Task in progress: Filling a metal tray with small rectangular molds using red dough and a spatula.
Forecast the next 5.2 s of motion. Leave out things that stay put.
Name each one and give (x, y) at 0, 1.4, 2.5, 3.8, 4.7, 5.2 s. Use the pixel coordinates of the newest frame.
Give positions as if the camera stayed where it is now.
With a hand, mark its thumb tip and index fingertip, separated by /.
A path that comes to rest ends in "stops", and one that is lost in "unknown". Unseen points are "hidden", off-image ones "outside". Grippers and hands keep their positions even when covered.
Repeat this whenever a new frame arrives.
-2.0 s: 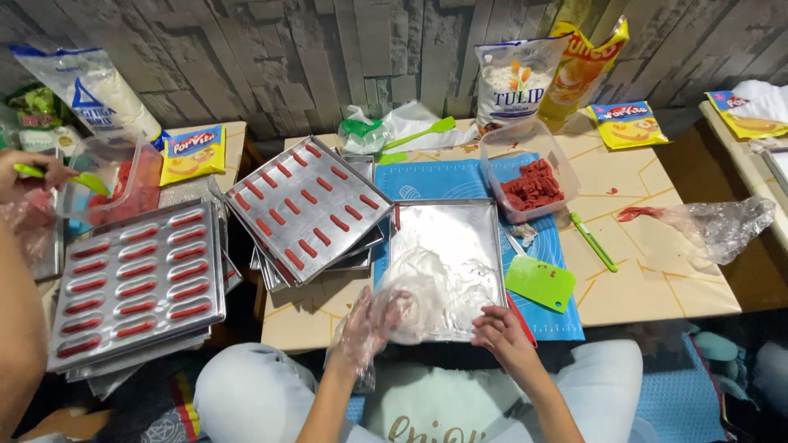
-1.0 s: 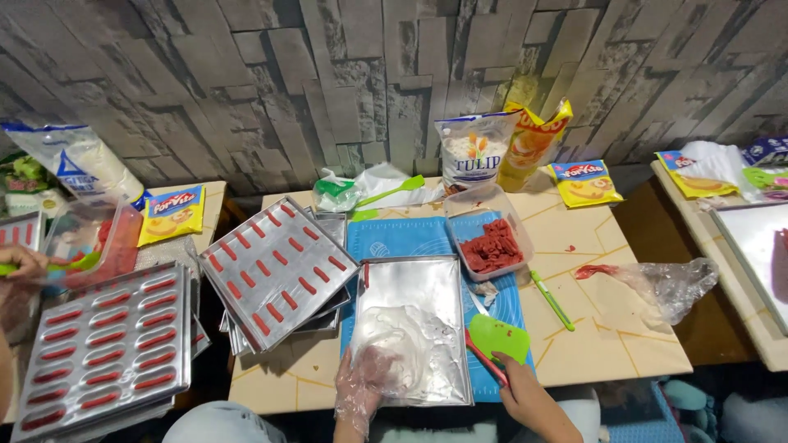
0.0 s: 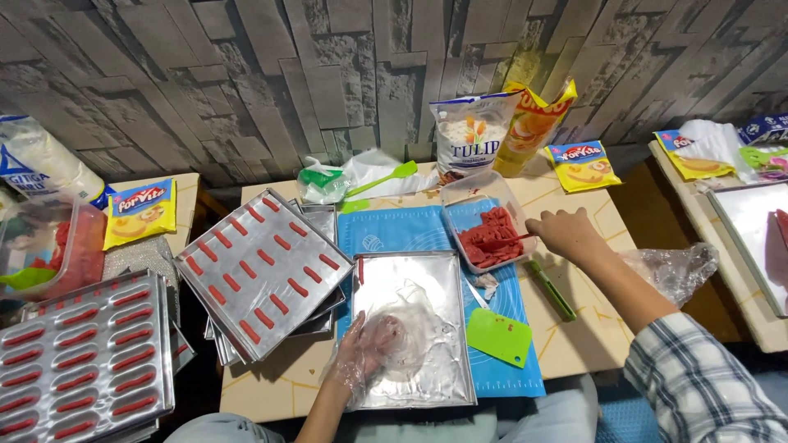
clear plastic piping bag: (400, 335) (435, 301) (425, 321) (387, 330) (402, 334) (401, 329)
red spatula: (515, 239) (520, 227) (528, 238) (559, 237) (541, 227) (515, 223)
left hand: (362, 316)/(385, 319) (406, 292)/(430, 280) (393, 311)/(419, 298) (349, 324)/(369, 313) (367, 327)/(396, 314) (365, 326)/(395, 312)
right hand: (546, 234)/(537, 233) (534, 219)/(536, 221) (499, 254)/(477, 245) (529, 235)/(516, 223) (517, 242)/(527, 232) (496, 227)/(500, 229)

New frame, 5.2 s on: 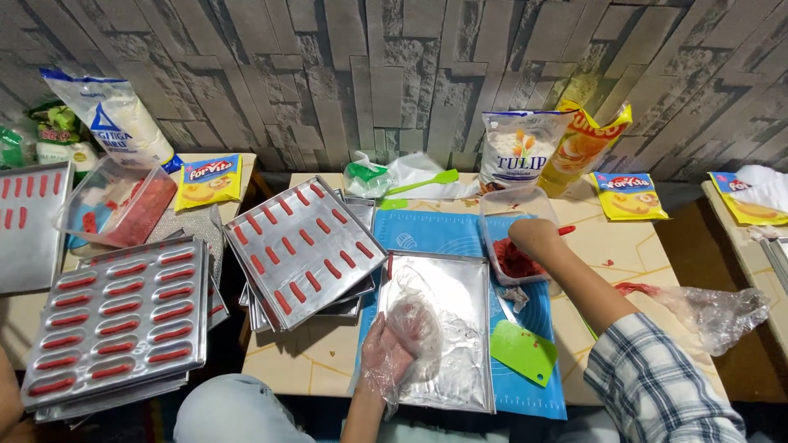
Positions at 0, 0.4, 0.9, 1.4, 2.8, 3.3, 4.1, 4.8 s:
red spatula: (539, 239) (540, 239) (551, 226) (547, 234) (546, 229) (549, 226) (529, 241) (546, 237)
right hand: (520, 240)/(524, 243) (520, 243)/(517, 243) (548, 239)/(543, 228) (521, 241)/(533, 244) (525, 235)/(510, 233) (529, 235)/(522, 234) (514, 244)/(511, 240) (512, 236)/(517, 239)

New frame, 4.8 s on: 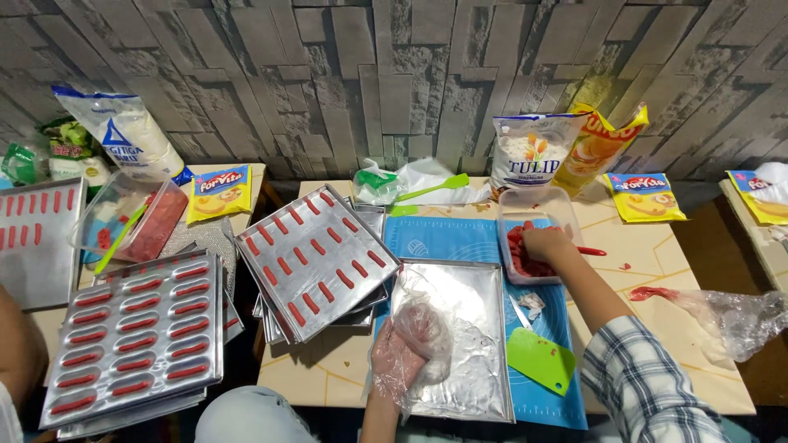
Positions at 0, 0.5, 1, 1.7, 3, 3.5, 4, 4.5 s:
clear plastic piping bag: (422, 330) (421, 329) (419, 327) (418, 326) (415, 317) (414, 315) (416, 318) (417, 322)
red spatula: (563, 246) (586, 230) (563, 235) (565, 249) (542, 254) stops
right hand: (526, 244)/(530, 247) (549, 234)/(557, 230) (542, 241)/(546, 241) (526, 237)/(535, 246) (534, 238)/(518, 224) (526, 243)/(521, 223) (518, 258)/(516, 244) (522, 251)/(522, 237)

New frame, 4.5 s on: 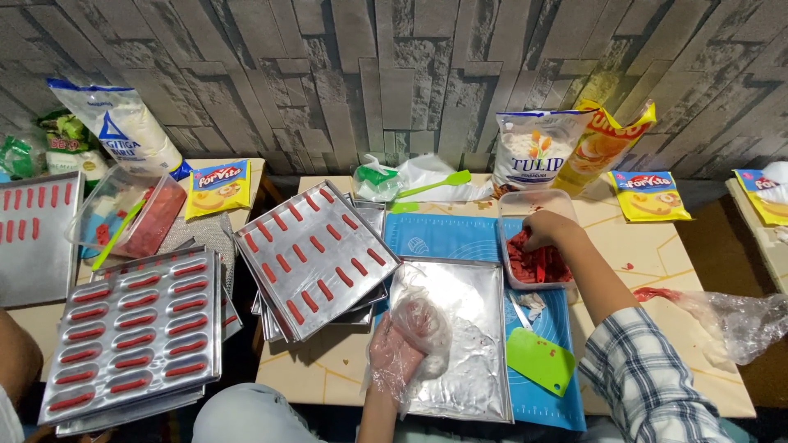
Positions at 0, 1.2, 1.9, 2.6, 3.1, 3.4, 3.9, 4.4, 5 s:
clear plastic piping bag: (421, 324) (420, 327) (422, 330) (425, 337) (449, 309) (446, 313) (422, 315) (418, 350) (425, 376)
lump of red dough: hidden (531, 238) (552, 234) (543, 228) (524, 247) (467, 302) (425, 326) (413, 362) (414, 396)
left hand: (387, 316)/(411, 303) (387, 317)/(412, 307) (389, 319)/(415, 306) (394, 321)/(416, 310) (405, 304)/(442, 292) (409, 305)/(439, 294) (396, 315)/(431, 308) (378, 355)/(410, 345) (399, 387)/(388, 361)
right hand: (529, 251)/(528, 237) (534, 245)/(543, 227) (559, 234)/(573, 220) (552, 226)/(566, 208) (544, 240)/(556, 213) (482, 288)/(490, 262) (436, 357)/(438, 329) (446, 358)/(447, 318) (464, 382)/(457, 343)

